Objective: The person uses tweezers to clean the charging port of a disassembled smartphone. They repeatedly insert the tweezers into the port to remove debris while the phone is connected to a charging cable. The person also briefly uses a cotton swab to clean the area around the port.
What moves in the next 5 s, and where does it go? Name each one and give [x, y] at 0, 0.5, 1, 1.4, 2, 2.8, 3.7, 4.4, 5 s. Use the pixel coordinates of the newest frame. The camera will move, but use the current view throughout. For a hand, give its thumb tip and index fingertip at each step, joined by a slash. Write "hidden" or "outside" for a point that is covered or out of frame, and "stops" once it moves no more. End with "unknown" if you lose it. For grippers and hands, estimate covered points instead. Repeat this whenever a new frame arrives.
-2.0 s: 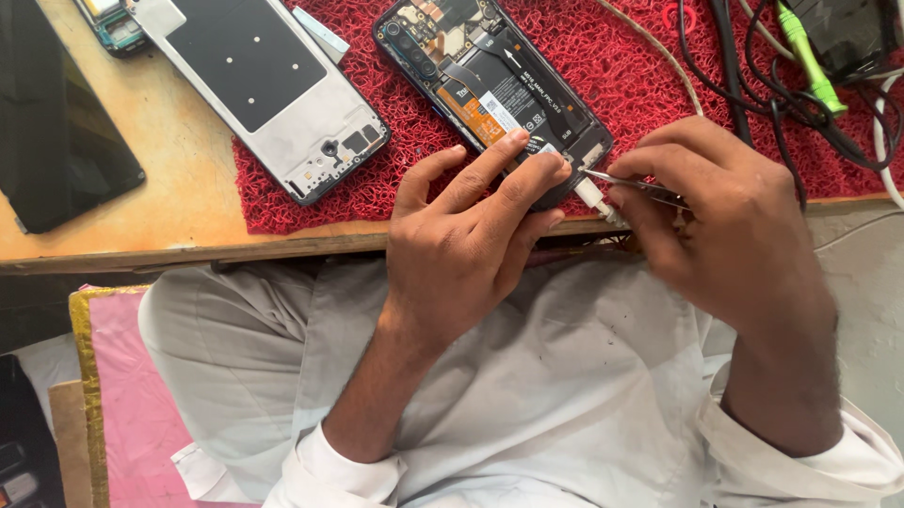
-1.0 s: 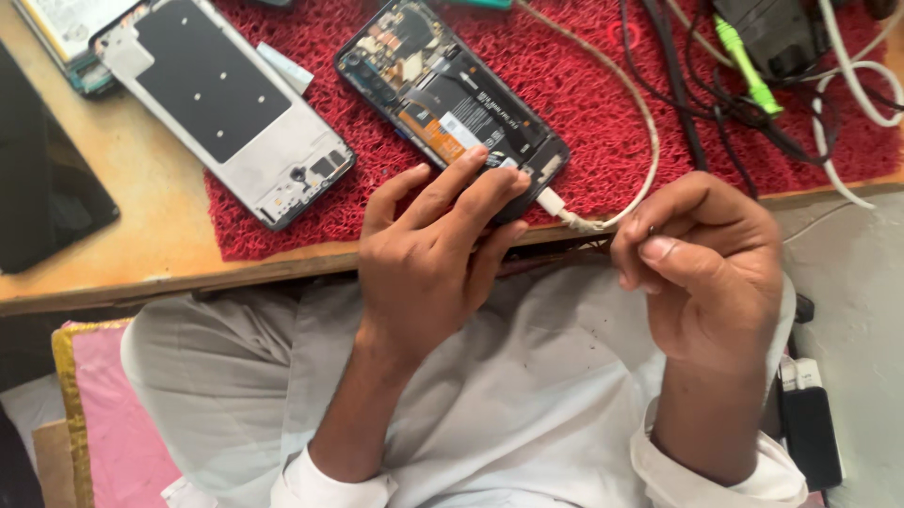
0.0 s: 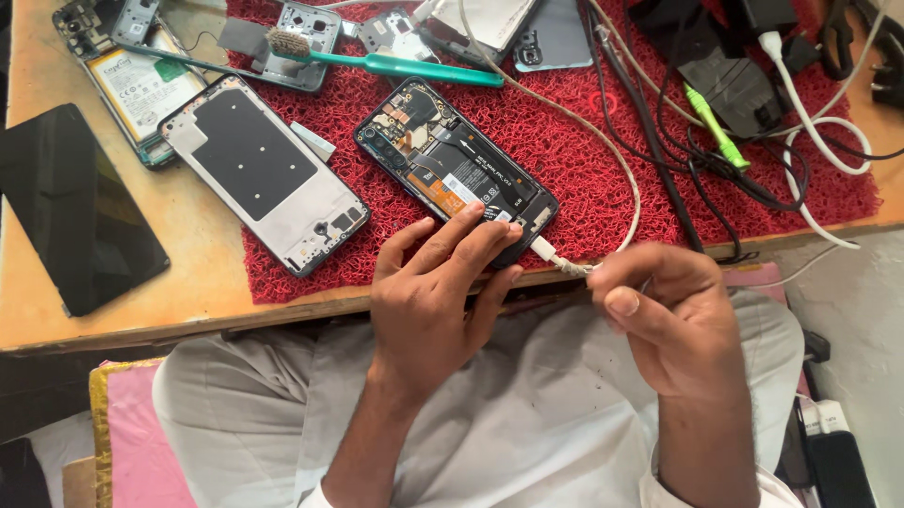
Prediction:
metal tweezers: hidden [638, 302] hidden hidden hidden [589, 383] [555, 232] [555, 247] [539, 239]
left hand: [512, 261]/[508, 229] [513, 261]/[507, 232] [511, 258]/[507, 227] [512, 259]/[509, 228] [518, 260]/[512, 230] [504, 253]/[488, 202] [502, 245]/[505, 212] [505, 250]/[503, 219] [498, 242]/[499, 213]
right hand: [616, 299]/[602, 275] [662, 300]/[640, 293] [658, 312]/[651, 311] [631, 319]/[625, 297] [618, 302]/[602, 288] [566, 397]/[553, 374] [602, 214]/[541, 206] [597, 239]/[543, 226] [573, 236]/[539, 225]

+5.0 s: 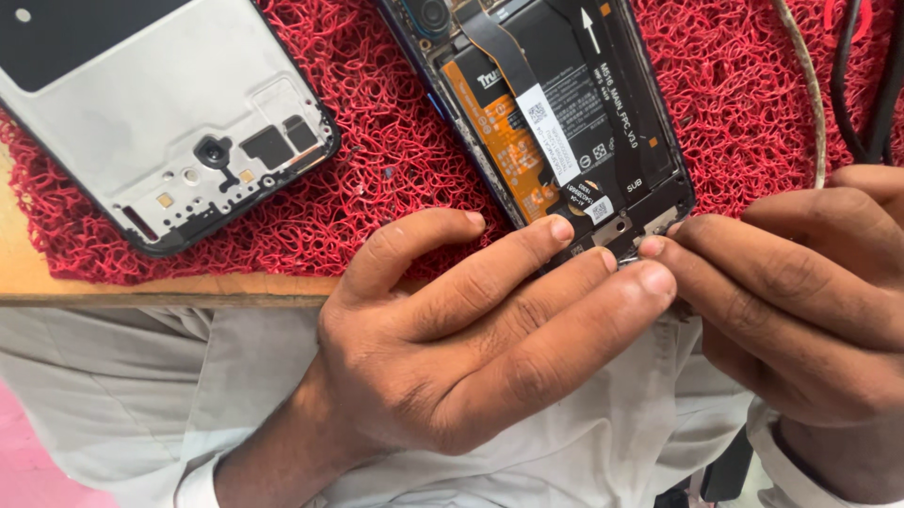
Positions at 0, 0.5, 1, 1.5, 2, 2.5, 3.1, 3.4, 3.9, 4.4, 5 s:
metal tweezers: [633, 260] outside [794, 246] [700, 236] [677, 228] [689, 248] [736, 282] [714, 289] [659, 263] [677, 279] [701, 302]
left hand: [602, 314]/[646, 283] [610, 300]/[656, 258] [591, 287]/[662, 237] [592, 301]/[621, 238] [584, 293]/[619, 230] [582, 293]/[610, 231] [567, 284]/[598, 231] [566, 283]/[595, 223] [572, 278]/[607, 221] [577, 281]/[624, 197] [566, 352]/[591, 305]
right hand: [691, 273]/[651, 246] [675, 271]/[666, 234] [647, 263]/[641, 237] [685, 229]/[710, 218] [712, 229]/[704, 213] [686, 234]/[692, 206] [692, 256]/[709, 230] [676, 258]/[682, 243] [670, 267]/[677, 250] [685, 285]/[681, 233] [624, 234]/[648, 204]

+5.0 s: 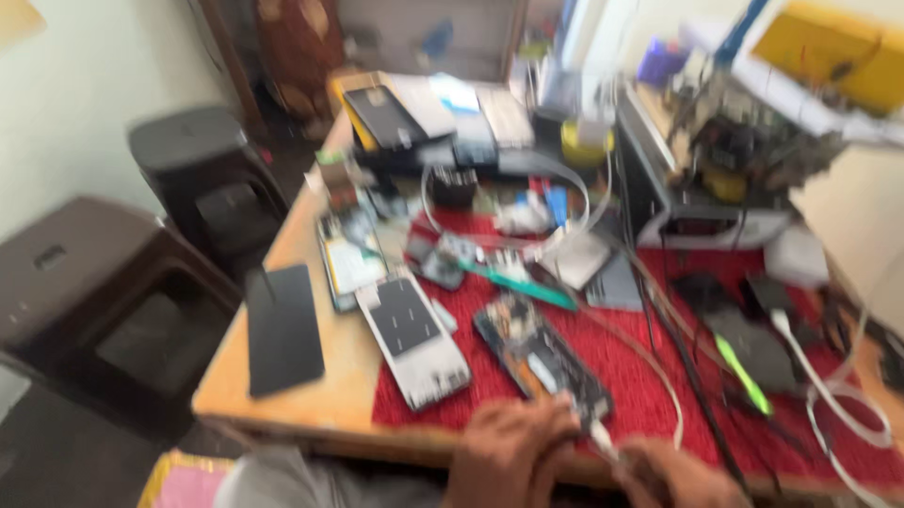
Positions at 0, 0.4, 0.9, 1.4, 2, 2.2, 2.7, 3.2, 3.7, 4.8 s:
metal tweezers: [616, 425] [621, 428] [612, 415] [608, 420] [638, 427] [650, 443] [627, 448] stops
left hand: [566, 444]/[564, 409] [566, 429]/[568, 388] [566, 421]/[567, 381] [565, 418]/[566, 378] [564, 414]/[565, 376] [564, 416]/[564, 376] [562, 415]/[563, 376] [568, 410]/[562, 364] [583, 402]/[567, 346] [572, 414]/[566, 366]
right hand: [622, 458]/[628, 436] [621, 434]/[617, 409] [617, 423]/[616, 402] [618, 422]/[615, 407] [619, 424]/[621, 402] [628, 432]/[633, 406] [611, 441]/[611, 414] [617, 441]/[618, 420] [620, 447]/[623, 424] [622, 435]/[619, 415]

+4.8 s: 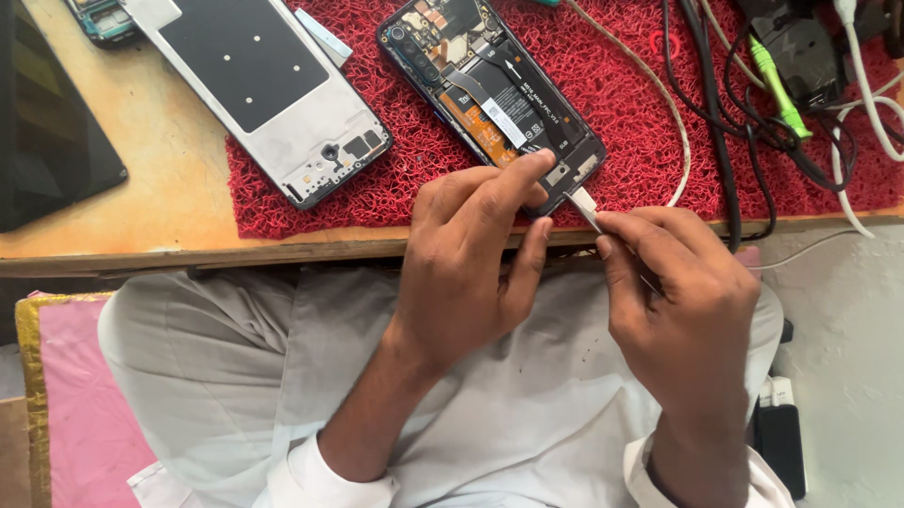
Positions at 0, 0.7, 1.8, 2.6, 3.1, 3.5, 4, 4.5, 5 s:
metal tweezers: [621, 255] [616, 253] [614, 242] [604, 236] [612, 242] [611, 250] [570, 279] [627, 277] [640, 214]
left hand: [541, 221]/[538, 152] [530, 220]/[534, 160] [526, 218]/[532, 161] [525, 217]/[529, 161] [522, 218]/[526, 162] [538, 248]/[497, 151] [514, 282]/[494, 157] [481, 255]/[460, 190] [565, 272]/[563, 201]
right hand: [605, 238]/[606, 213] [594, 242]/[598, 212] [590, 232]/[592, 205] [591, 236]/[591, 203] [584, 241]/[590, 206] [580, 252]/[598, 217] [568, 281]/[580, 258] [631, 293]/[643, 278] [634, 237]/[608, 217]

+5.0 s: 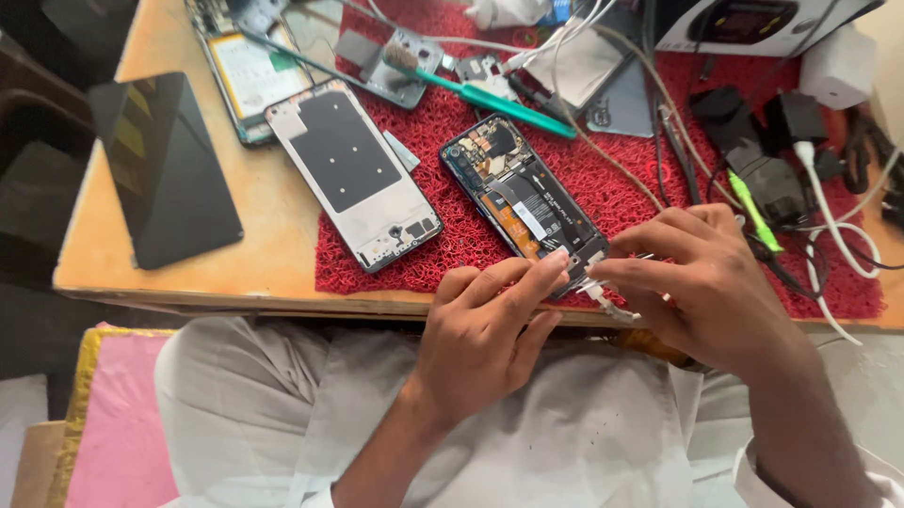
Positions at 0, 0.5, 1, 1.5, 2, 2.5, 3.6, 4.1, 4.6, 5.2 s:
metal tweezers: [621, 271] [616, 260] [637, 297] [599, 333] hidden hidden hidden hidden hidden hidden
left hand: [556, 310]/[558, 253] [541, 300]/[544, 278] [550, 305]/[559, 290] [545, 301]/[539, 280] [546, 299]/[536, 279] [545, 301]/[540, 280] [530, 282]/[538, 297] [532, 290]/[543, 296] [529, 289]/[542, 298] [527, 280]/[539, 288]
right hand: [616, 289]/[595, 271] [628, 303]/[583, 268] [651, 334]/[594, 298] [633, 329]/[593, 317] [620, 330]/[591, 322] [594, 329]/[586, 318] [632, 319]/[599, 309] [621, 324]/[591, 312] [621, 333]/[593, 318] [644, 329]/[592, 306]

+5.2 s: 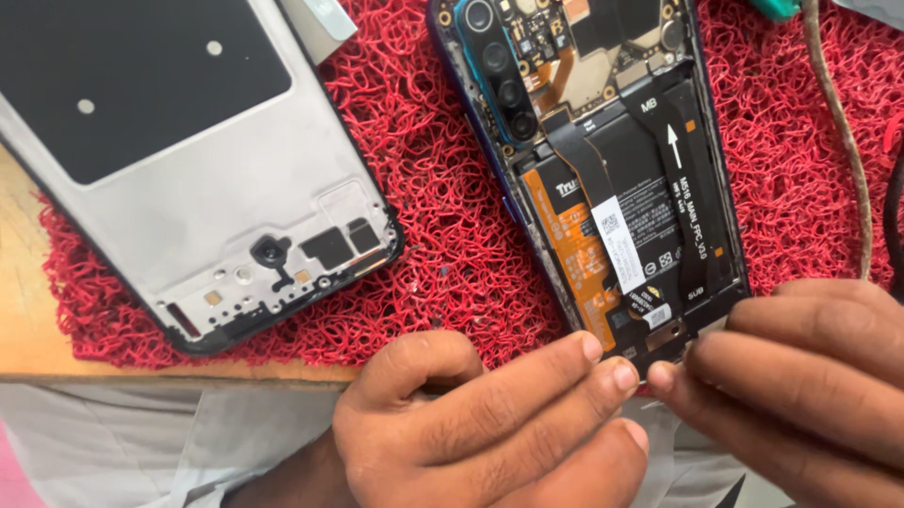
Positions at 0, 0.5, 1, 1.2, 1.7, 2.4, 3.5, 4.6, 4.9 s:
metal tweezers: hidden [821, 410] [780, 422] [773, 428] [680, 381] [752, 402] [673, 375] [752, 384] [683, 362]
left hand: [594, 400]/[617, 436] [604, 438]/[632, 434] [605, 444]/[634, 430] [595, 434]/[625, 420] [599, 424]/[631, 411] [598, 438]/[634, 426] [603, 443]/[650, 445] [587, 408]/[636, 401] [595, 405]/[626, 393]
right hand: [736, 425]/[672, 383] [738, 406]/[728, 371] [715, 400]/[697, 365] [714, 405]/[698, 364] [706, 388]/[705, 357] [759, 396]/[742, 328] [744, 401]/[680, 355] [735, 368]/[757, 339] [704, 369]/[710, 350]

